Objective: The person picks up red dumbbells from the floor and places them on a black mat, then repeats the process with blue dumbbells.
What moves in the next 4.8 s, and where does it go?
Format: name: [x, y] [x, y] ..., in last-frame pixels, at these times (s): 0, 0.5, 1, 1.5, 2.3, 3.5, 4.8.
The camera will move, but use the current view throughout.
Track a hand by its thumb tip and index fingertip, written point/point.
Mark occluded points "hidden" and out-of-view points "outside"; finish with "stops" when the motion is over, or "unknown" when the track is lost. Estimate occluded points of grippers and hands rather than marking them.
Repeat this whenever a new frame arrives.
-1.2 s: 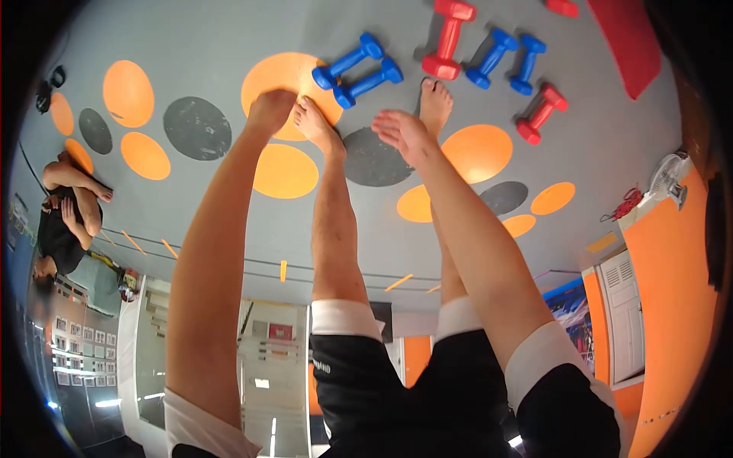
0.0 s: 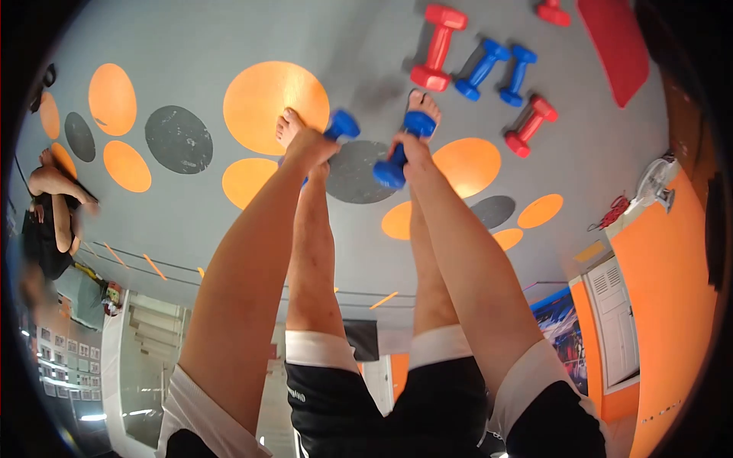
blue dumbbell: [318, 148] outside hidden outside outside [409, 431] [396, 425]
blue dumbbell: [404, 150] hidden hidden hidden outside [382, 435] [374, 429]
left hand: [327, 141]/[312, 136] outside unknown

